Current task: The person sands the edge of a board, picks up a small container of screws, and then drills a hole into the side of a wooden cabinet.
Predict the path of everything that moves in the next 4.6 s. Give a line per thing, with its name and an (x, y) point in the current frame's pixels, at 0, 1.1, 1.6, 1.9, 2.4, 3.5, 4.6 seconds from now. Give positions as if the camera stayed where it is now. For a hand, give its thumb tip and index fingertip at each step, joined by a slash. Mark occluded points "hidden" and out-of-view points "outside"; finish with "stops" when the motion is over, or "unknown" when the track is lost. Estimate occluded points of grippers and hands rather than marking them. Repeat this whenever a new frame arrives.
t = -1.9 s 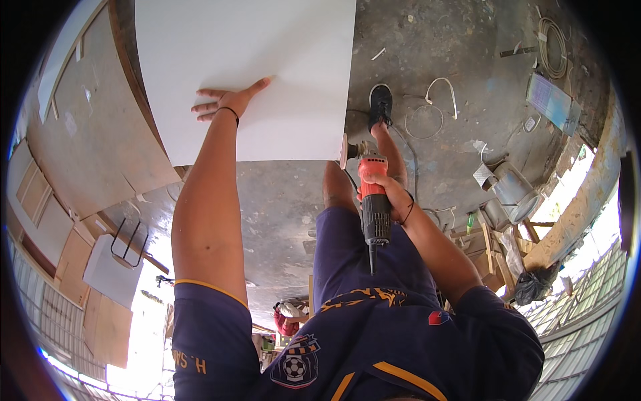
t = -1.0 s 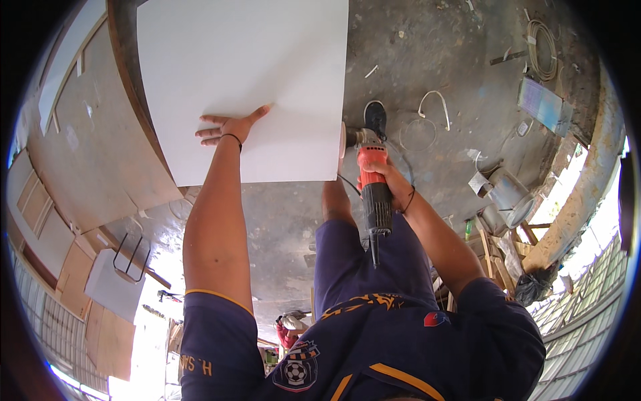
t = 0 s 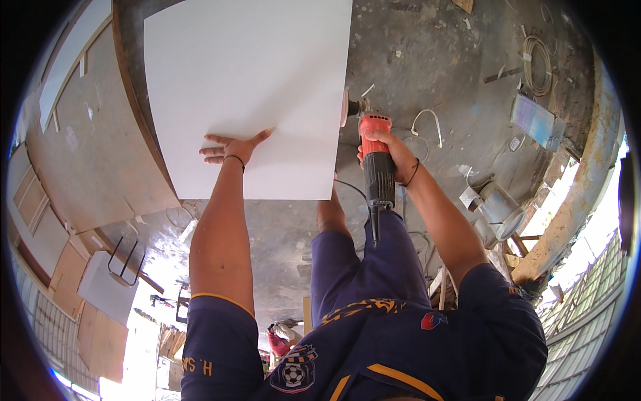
red and black angle grinder: (377, 149) (387, 71) (389, 39) (390, 34) (381, 94) (353, 218) (440, 198)
white square board: (250, 98) (250, 98) (250, 98) (250, 98) (250, 98) (250, 98) (232, 109)
right hand: (370, 134)/(365, 140) (379, 52)/(373, 63) (381, 20)/(374, 32) (382, 16)/(375, 27) (372, 76)/(365, 83) (347, 207)/(343, 210) (451, 186)/(438, 179)

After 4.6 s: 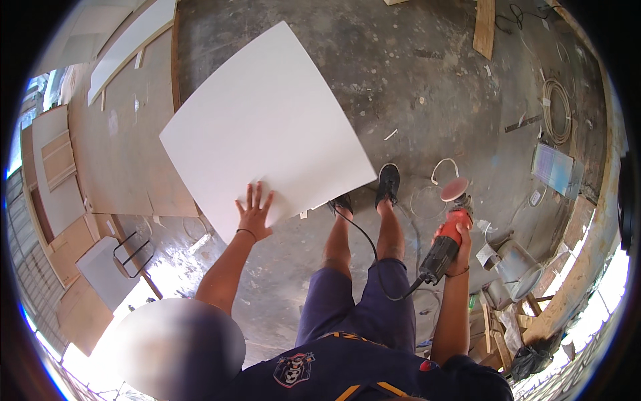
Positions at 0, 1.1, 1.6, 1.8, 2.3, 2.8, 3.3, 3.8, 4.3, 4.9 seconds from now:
red and black angle grinder: (449, 239) (375, 236) (369, 236) (368, 235) (368, 226) (368, 198) (366, 157) (360, 107) (355, 73) (358, 124)
left hand: (268, 230)/(270, 192) (284, 139)/(230, 126) stops
right hand: (460, 224)/(448, 220) (368, 226)/(367, 226) (361, 224)/(361, 227) (360, 223)/(359, 227) (359, 214)/(360, 217) (357, 184)/(358, 191) (355, 141)/(355, 151) (347, 90)/(349, 101) (341, 56)/(343, 67) (345, 109)/(347, 118)

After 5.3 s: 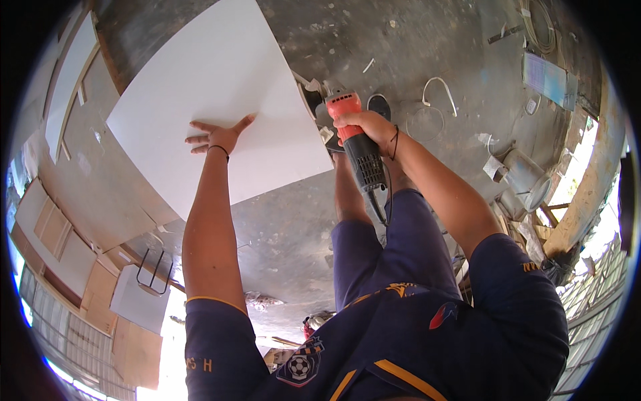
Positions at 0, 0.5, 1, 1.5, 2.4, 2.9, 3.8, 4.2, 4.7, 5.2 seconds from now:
red and black angle grinder: (353, 130) (368, 185) (415, 168) (462, 159) (440, 160) (433, 165) (406, 173) (405, 172) (398, 155) (380, 119)
white square board: (218, 106) (218, 106) (213, 109) (211, 124) (227, 125) (237, 126) (235, 121) stops
left hand: (250, 114)/(190, 127) (247, 109)/(189, 123) (307, 83)/(245, 66) (293, 187)/(276, 151) unknown
right hand: (337, 121)/(337, 125) (355, 177)/(356, 179) (411, 153)/(404, 151) (475, 141)/(455, 143) (444, 146)/(428, 146) (424, 159)/(420, 152) (393, 165)/(393, 166) (393, 164)/(392, 166) (383, 145)/(384, 150) (364, 110)/(367, 117)

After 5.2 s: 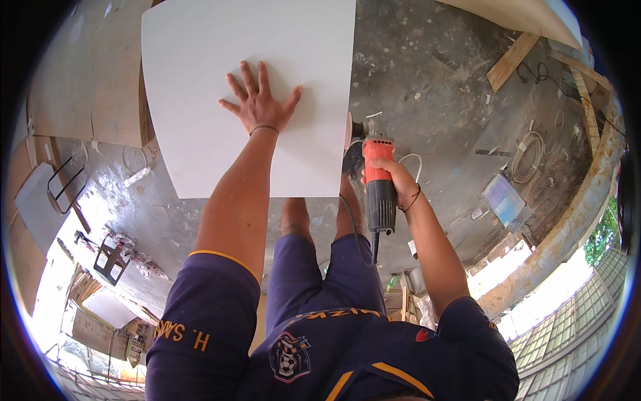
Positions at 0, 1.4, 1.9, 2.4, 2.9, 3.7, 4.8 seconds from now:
red and black angle grinder: (380, 174) (397, 40) (398, 27) (392, 78) (381, 150) (363, 223) (395, 250)
right hand: (374, 161)/(368, 165) (390, 20)/(381, 33) (390, 6)/(381, 20) (386, 59)/(377, 65) (375, 134)/(369, 137) (357, 214)/(355, 213) (401, 243)/(399, 232)

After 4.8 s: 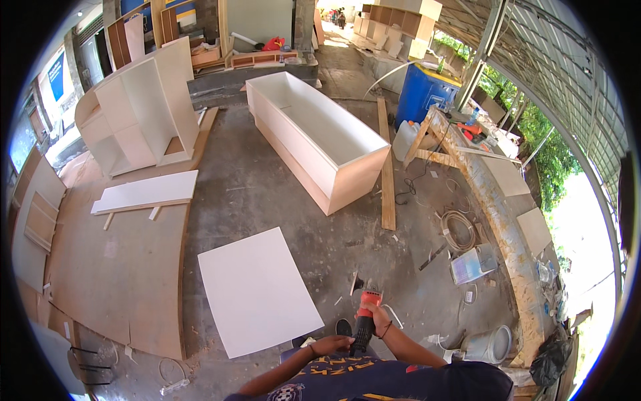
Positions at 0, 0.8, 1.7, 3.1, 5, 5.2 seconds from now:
red and black angle grinder: (367, 312) (358, 299) (352, 309) (466, 356) (538, 257) (539, 251)
left hand: (352, 338)/(352, 348) (349, 335)/(350, 334) (353, 352)/(353, 353) (431, 382)/(431, 380) (537, 277)/(529, 276) (538, 271)/(531, 269)
right hand: (363, 304)/(362, 304) (351, 295)/(355, 288) (341, 314)/(349, 301) (469, 357)/(478, 350) (542, 257)/(535, 251) (541, 249)/(532, 249)

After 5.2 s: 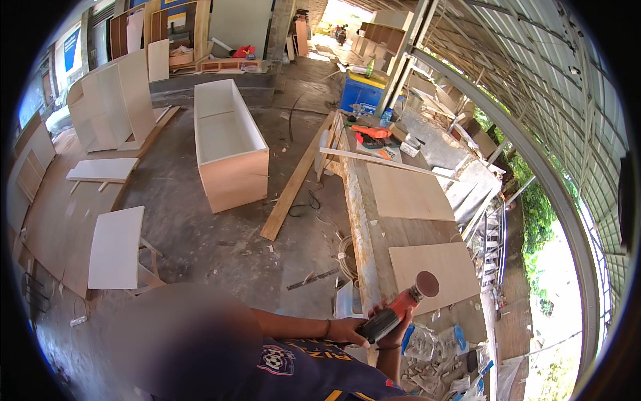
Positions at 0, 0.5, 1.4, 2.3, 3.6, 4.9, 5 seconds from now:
red and black angle grinder: (396, 311) (396, 305) (424, 308) (439, 308) (441, 303) hidden hidden
left hand: (369, 345)/(369, 335) (366, 338)/(364, 324) (225, 342)/(221, 346) (219, 346)/(216, 350) (215, 345)/(210, 348) (155, 358)/(164, 361) (151, 348)/(160, 351)
right hand: (408, 309)/(387, 303) (395, 303)/(389, 304) (422, 303)/(417, 304) (441, 301)/(438, 303) (422, 307)/(443, 311) (224, 262)/(232, 251) (228, 267)/(235, 259)

